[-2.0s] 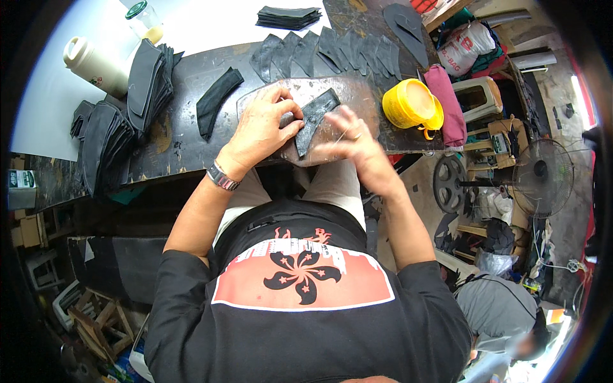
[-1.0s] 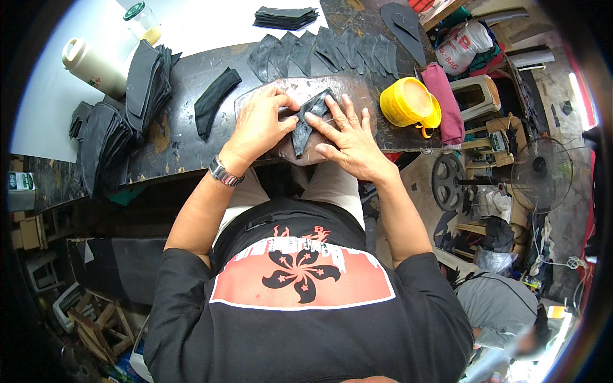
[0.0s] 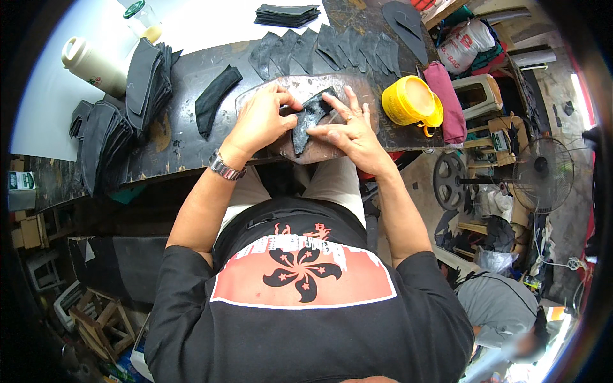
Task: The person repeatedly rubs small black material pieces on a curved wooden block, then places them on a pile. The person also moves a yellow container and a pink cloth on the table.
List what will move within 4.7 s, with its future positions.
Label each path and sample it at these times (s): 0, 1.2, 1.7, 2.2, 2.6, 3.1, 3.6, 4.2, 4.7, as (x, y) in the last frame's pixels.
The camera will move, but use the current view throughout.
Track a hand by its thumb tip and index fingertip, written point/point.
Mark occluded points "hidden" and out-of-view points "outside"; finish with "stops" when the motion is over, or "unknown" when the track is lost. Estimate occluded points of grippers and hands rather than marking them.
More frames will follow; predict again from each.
curved black leather piece: (309, 115) (388, 49) (390, 51) (391, 51) (392, 52) (399, 63) stops
left hand: (291, 119)/(295, 109) (370, 52)/(381, 34) (384, 58)/(390, 40) (386, 66)/(388, 64) (388, 64)/(392, 57) (391, 62)/(404, 55) (349, 67)/(353, 53) (299, 142)/(298, 116) (300, 134)/(298, 121)
right hand: (328, 133)/(315, 128) (348, 124)/(366, 105) (354, 128)/(368, 117) (357, 135)/(367, 120) (356, 136)/(368, 119) (362, 141)/(368, 120) (367, 137)/(371, 115) (430, 101)/(428, 96) (407, 109)/(408, 133)

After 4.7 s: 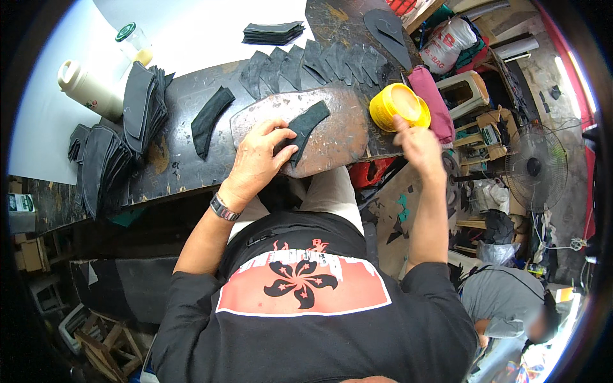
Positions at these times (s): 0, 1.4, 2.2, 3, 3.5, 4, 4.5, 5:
left hand: (294, 149)/(291, 137) (281, 146)/(278, 110) (291, 130)/(289, 118) (283, 124)/(288, 117) (286, 126)/(288, 117) (286, 127)/(287, 120) (281, 112)/(286, 107) (298, 130)/(295, 116)
right hand: (395, 116)/(397, 138) (299, 161)/(286, 131) (344, 124)/(330, 117) (308, 154)/(301, 126) (321, 165)/(302, 160) (309, 133)/(318, 101) (290, 175)/(281, 139) (342, 151)/(332, 142)

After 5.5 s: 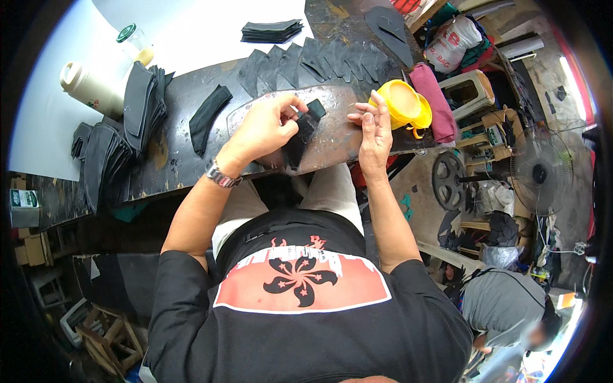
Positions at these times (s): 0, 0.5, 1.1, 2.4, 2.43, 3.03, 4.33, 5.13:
curved black leather piece: (303, 129) (346, 64) (368, 66) stops
curved black leather piece: (314, 112) (314, 112) (314, 112) (294, 128) (295, 129) (292, 126) (296, 128) (298, 124)
left hand: (290, 123)/(302, 112) (340, 54)/(345, 41) (355, 58)/(368, 49) (287, 165)/(289, 144) (287, 165)/(290, 144) (289, 163)/(289, 142) (280, 134)/(282, 121) (284, 136)/(279, 121)
right hand: (364, 114)/(372, 94) (366, 124)/(380, 105) (357, 130)/(374, 107) (356, 128)/(351, 129) (342, 132)/(331, 121) (308, 138)/(306, 107) (307, 140)/(311, 111) (335, 127)/(341, 102)

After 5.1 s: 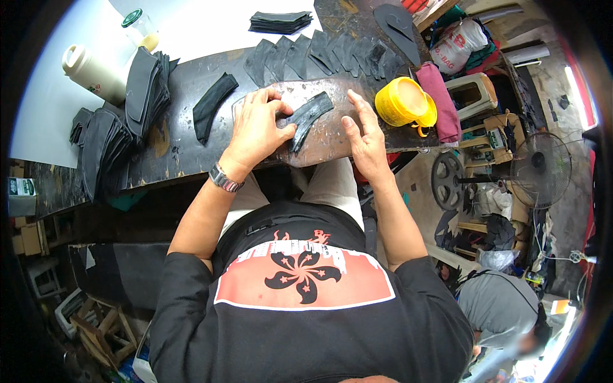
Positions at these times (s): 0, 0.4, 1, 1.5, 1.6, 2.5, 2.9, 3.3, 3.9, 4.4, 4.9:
curved black leather piece: (306, 115) (307, 115) (312, 111) (339, 51) (347, 46) (357, 59) (362, 55) stops
yellow container lid: (427, 110) (427, 110) (427, 110) (427, 110) (427, 110) (427, 110) (427, 110) (427, 110) (431, 101) (413, 91) (414, 92)
left hand: (289, 127)/(284, 112) (289, 128)/(286, 112) (291, 126)/(291, 114) (325, 52)/(331, 35) (337, 43)/(339, 29) (354, 57)/(352, 43) (356, 50)/(349, 40) (298, 101)/(302, 88) (269, 129)/(273, 115) (268, 132)/(271, 119) (230, 116)/(227, 94)
right hand: (342, 120)/(349, 96) (312, 134)/(318, 109) (330, 112)/(351, 80) (356, 110)/(377, 90) (353, 110)/(375, 90) (349, 110)/(370, 90) (357, 114)/(378, 95) (429, 125)/(446, 115) (437, 112)/(456, 102) (412, 110)/(429, 89) (451, 158)/(466, 160)

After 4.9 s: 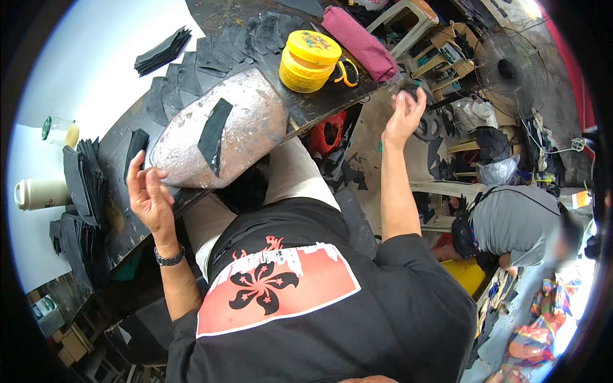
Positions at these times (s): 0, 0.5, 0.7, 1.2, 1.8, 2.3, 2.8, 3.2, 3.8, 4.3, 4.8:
pink cloth pouch: (359, 43) (359, 43) (359, 42) (358, 43) (370, 52) (389, 90) (395, 148) (355, 152) (348, 174) (376, 161) (369, 165)
left hand: (150, 171)/(139, 153) (148, 175)/(136, 158) (146, 175)/(133, 161) (152, 177)/(140, 160) (152, 174)/(143, 157) (147, 176)/(139, 158) (137, 177)/(132, 158) (133, 178)/(126, 158) (137, 178)/(128, 159) (141, 179)/(129, 160) (143, 179)/(131, 160)
right hand: (399, 93)/(418, 89) (387, 57)/(420, 45) (359, 54)/(388, 26) (363, 57)/(385, 32) (367, 72)/(387, 43) (393, 111)/(410, 81) (395, 166)/(410, 143) (359, 166)/(365, 143) (359, 181)/(365, 151) (376, 170)/(395, 153) (373, 175)/(386, 152)

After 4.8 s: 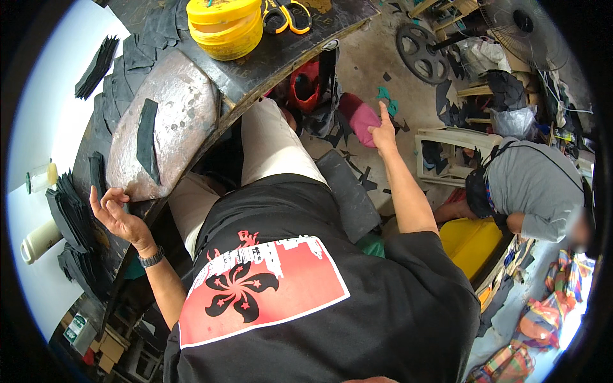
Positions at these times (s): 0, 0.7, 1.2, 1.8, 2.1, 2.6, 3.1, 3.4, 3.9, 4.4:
pink cloth pouch: (361, 119) (334, 120) (341, 126) (412, 30) outside (321, 4) stops
grey bag with straps: (327, 110) (327, 110) (327, 110) (327, 110) (327, 110) (334, 116) (326, 117) (326, 118) (334, 128) (334, 136)
left hand: (107, 202)/(94, 186) (106, 202)/(93, 186) (106, 201)/(92, 186) (131, 223)/(106, 202) (257, 156)/(262, 132) (308, 126)/(312, 128) (299, 127)/(304, 129) (327, 128)/(328, 127) (349, 108)/(347, 101) (342, 122)/(347, 121)
right hand: (369, 129)/(382, 101) (344, 130)/(349, 98) (347, 135)/(357, 105) (418, 64)/(458, 46) (333, 7)/outside (340, 107)/(359, 92) (338, 75)/(341, 67) (339, 94)/(340, 81) (336, 121)/(348, 106) (347, 118)/(344, 107)

